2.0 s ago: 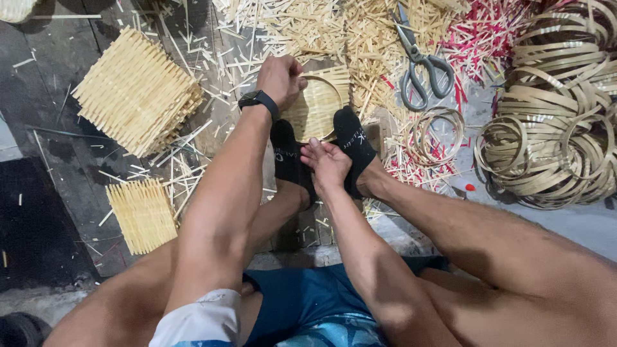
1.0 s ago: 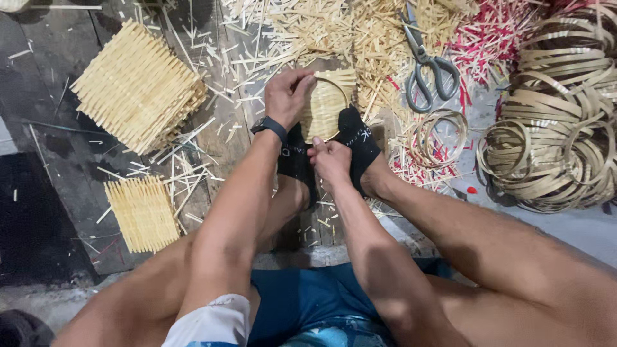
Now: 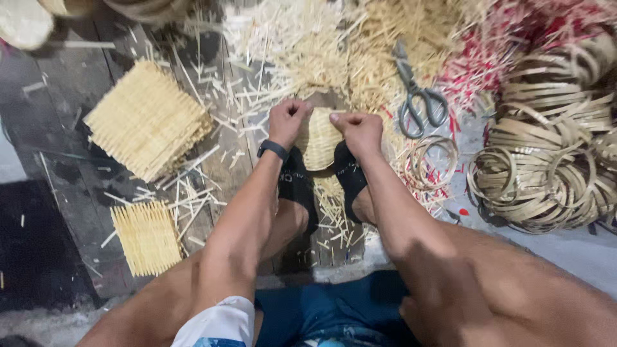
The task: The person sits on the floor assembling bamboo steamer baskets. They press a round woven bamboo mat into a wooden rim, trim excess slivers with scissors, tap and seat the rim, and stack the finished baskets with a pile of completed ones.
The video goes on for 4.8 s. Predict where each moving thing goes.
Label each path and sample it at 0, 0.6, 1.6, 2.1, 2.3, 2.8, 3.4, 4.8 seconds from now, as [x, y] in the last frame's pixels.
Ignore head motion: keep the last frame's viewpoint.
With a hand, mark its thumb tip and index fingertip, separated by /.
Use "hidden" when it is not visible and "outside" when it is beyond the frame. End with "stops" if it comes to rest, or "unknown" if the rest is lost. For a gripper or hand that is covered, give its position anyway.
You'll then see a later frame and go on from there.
large grey metal scissors: [414, 91] [414, 91] [369, 119] [371, 109] [360, 112] [363, 114] [370, 108] [365, 113]
thin bamboo rim ring: [315, 139] [313, 136] [316, 121] [317, 124] stops
left hand: [311, 100]/[309, 105] [303, 169]/[312, 160] [338, 134]/[303, 108] [332, 139]/[307, 110] [329, 141]/[309, 106] [326, 139]/[296, 110] [318, 141]/[305, 109] [324, 149]/[329, 118]
right hand: [331, 114]/[337, 119] [435, 113]/[439, 111] [375, 137]/[392, 118] [380, 128]/[399, 108] [375, 121]/[386, 108] [370, 129]/[388, 113] [378, 125]/[395, 116] [378, 123]/[393, 110]

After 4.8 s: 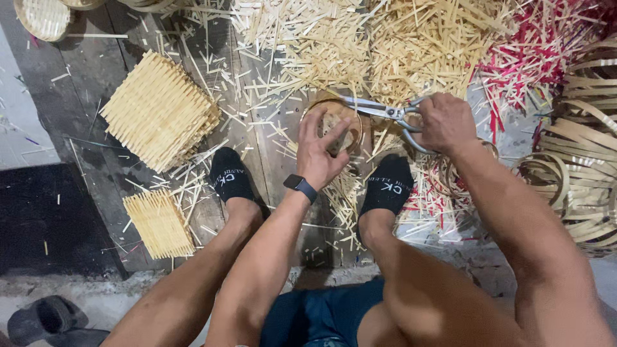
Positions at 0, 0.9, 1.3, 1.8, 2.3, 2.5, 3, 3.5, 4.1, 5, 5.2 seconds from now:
large grey metal scissors: [393, 113] [422, 94] [446, 81] stops
round wooden mold with handle: [333, 126] [332, 126] [333, 130] [350, 138] [344, 137] [343, 137] [344, 154] [345, 174] [335, 151] [366, 160] [366, 157]
woven bamboo mat: hidden hidden hidden hidden hidden hidden hidden hidden hidden [294, 86] outside
thin bamboo rim ring: [332, 126] [332, 125] [334, 127] [350, 137] [345, 137] [343, 135] [342, 142] [344, 160] [324, 144] [294, 86] outside
left hand: [342, 152]/[349, 119] [344, 148]/[334, 108] [308, 116]/[306, 108] [331, 119]/[324, 116] [321, 151]/[326, 154] [329, 156]/[334, 155] [320, 162]/[318, 142] [339, 163]/[339, 155] [309, 137]/[313, 145] [264, 62]/[266, 65] outside
right hand: [408, 124]/[427, 109] [417, 116]/[444, 113] [398, 119]/[408, 108] [371, 120]/[375, 122] [375, 144]/[375, 146] [370, 144]/[374, 146] [370, 139]/[365, 128] [354, 160]/[347, 152] [326, 167]/[342, 147] [371, 156]/[369, 151] [372, 151]/[370, 148]

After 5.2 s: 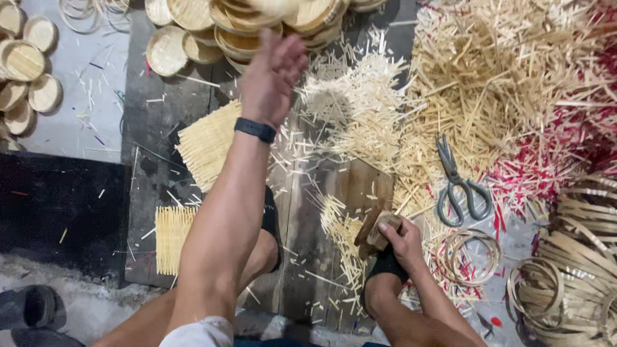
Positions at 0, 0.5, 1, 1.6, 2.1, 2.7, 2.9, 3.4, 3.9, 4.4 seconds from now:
round wooden mold with handle: [378, 229] [363, 207] [356, 181] [356, 181] [356, 181] [356, 181] [356, 181] hidden hidden hidden
woven bamboo mat: [212, 145] [212, 145] [212, 145] [221, 136] [220, 138] [220, 137] [214, 123] [351, 191] [364, 202] [359, 205]
left hand: [271, 45]/[292, 48] [350, 194]/[353, 198] [246, 166]/[219, 124] [230, 167]/[217, 142] [205, 154]/[194, 150] [200, 156]/[197, 158] [193, 137]/[187, 137] [327, 205]/[311, 188] [349, 203]/[372, 165] [351, 201]/[377, 173]
right hand: [384, 226]/[382, 223] [396, 208]/[377, 199] [380, 206]/[376, 205] [383, 209]/[377, 211] [379, 210]/[374, 211] [378, 213]/[373, 212] [380, 210]/[374, 211] [383, 200]/[388, 186] [382, 202]/[391, 185] [373, 207]/[389, 184]

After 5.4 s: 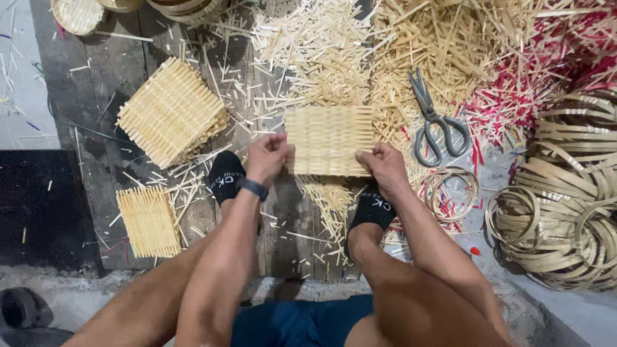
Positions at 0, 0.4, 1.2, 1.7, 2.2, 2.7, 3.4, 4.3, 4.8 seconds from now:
woven bamboo mat: [329, 141] [323, 142] [324, 140] [323, 138] [323, 135] [321, 135] [303, 161] [320, 157] [320, 157]
thin bamboo rim ring: hidden hidden hidden hidden hidden hidden hidden [403, 196] [403, 234]
left hand: [291, 148]/[285, 137] [296, 145]/[292, 135] [300, 143]/[290, 133] [296, 143]/[265, 137] [318, 167]/[316, 169] [318, 167]/[320, 166] [301, 188]/[302, 192] [379, 152]/[391, 152] [350, 144]/[375, 173]
right hand: [358, 153]/[363, 152] [352, 150]/[361, 150] [354, 148]/[362, 148] [353, 147]/[360, 147] [353, 145]/[360, 146] [328, 107]/[332, 89] [329, 137]/[336, 123] [417, 246]/[418, 233] [392, 204]/[396, 191]

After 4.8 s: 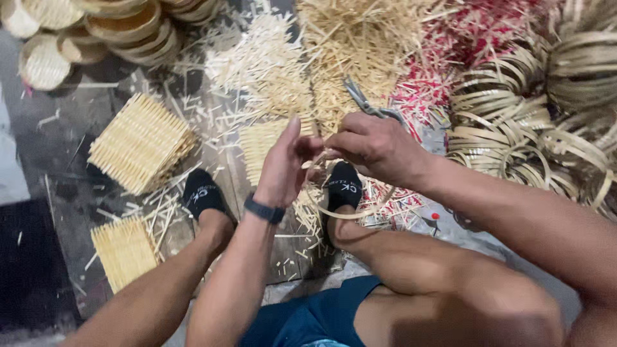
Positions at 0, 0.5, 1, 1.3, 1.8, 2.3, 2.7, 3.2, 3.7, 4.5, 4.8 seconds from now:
woven bamboo mat: [273, 150] [273, 150] [273, 150] [273, 150] [273, 150] [273, 150] [273, 150] [273, 145] [273, 144] [280, 142] [282, 141]
thin bamboo rim ring: [349, 183] [332, 176] [273, 134] [278, 140] [277, 137] [286, 149] [288, 149] [289, 148] [289, 149] stops
left hand: [292, 121]/[319, 144] [253, 113]/[281, 152] [223, 104]/[241, 111] [241, 111]/[239, 126] [236, 116]/[244, 121] [261, 153]/[256, 149] [263, 152]/[256, 150] [265, 152]/[259, 148] [266, 155]/[258, 151] [285, 122]/[284, 119] [284, 123]/[282, 123]
right hand: [332, 156]/[332, 144] [295, 150]/[292, 143] [273, 151]/[280, 143] [298, 93]/[307, 117] [305, 122]/[308, 126] [312, 140]/[315, 135] [312, 141]/[316, 136] [315, 139]/[317, 137] [315, 138]/[316, 135] [287, 178]/[288, 189] [288, 178]/[290, 182]

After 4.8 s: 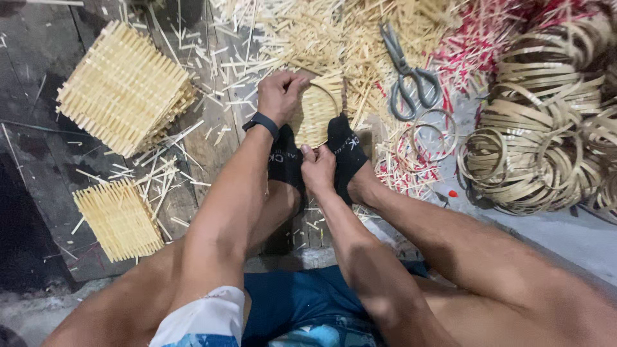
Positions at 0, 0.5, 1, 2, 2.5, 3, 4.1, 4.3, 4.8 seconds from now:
large grey metal scissors: [405, 71] [405, 71] [405, 71] [397, 104] [364, 99] [368, 93] [357, 94] stops
woven bamboo mat: [314, 109] [310, 110] [325, 96] [327, 56] [328, 60] hidden hidden hidden hidden
thin bamboo rim ring: [309, 115] [310, 121] [312, 91] [311, 101] [312, 103] [314, 103] [315, 109] [308, 106] [309, 107]
left hand: [305, 78]/[301, 77] [306, 80]/[303, 87] [306, 99]/[302, 87] [325, 120]/[328, 91] [329, 116]/[311, 90] [329, 122]/[304, 88] [312, 131]/[317, 95] [328, 125]/[311, 94] [327, 124]/[303, 94]
right hand: [303, 143]/[304, 147] [331, 96]/[334, 106] [457, 56]/[468, 51] [386, 125]/[400, 117] [380, 111]/[389, 102] [382, 102]/[395, 91] [373, 105]/[385, 93] [377, 106]/[389, 94] [371, 109]/[385, 93]

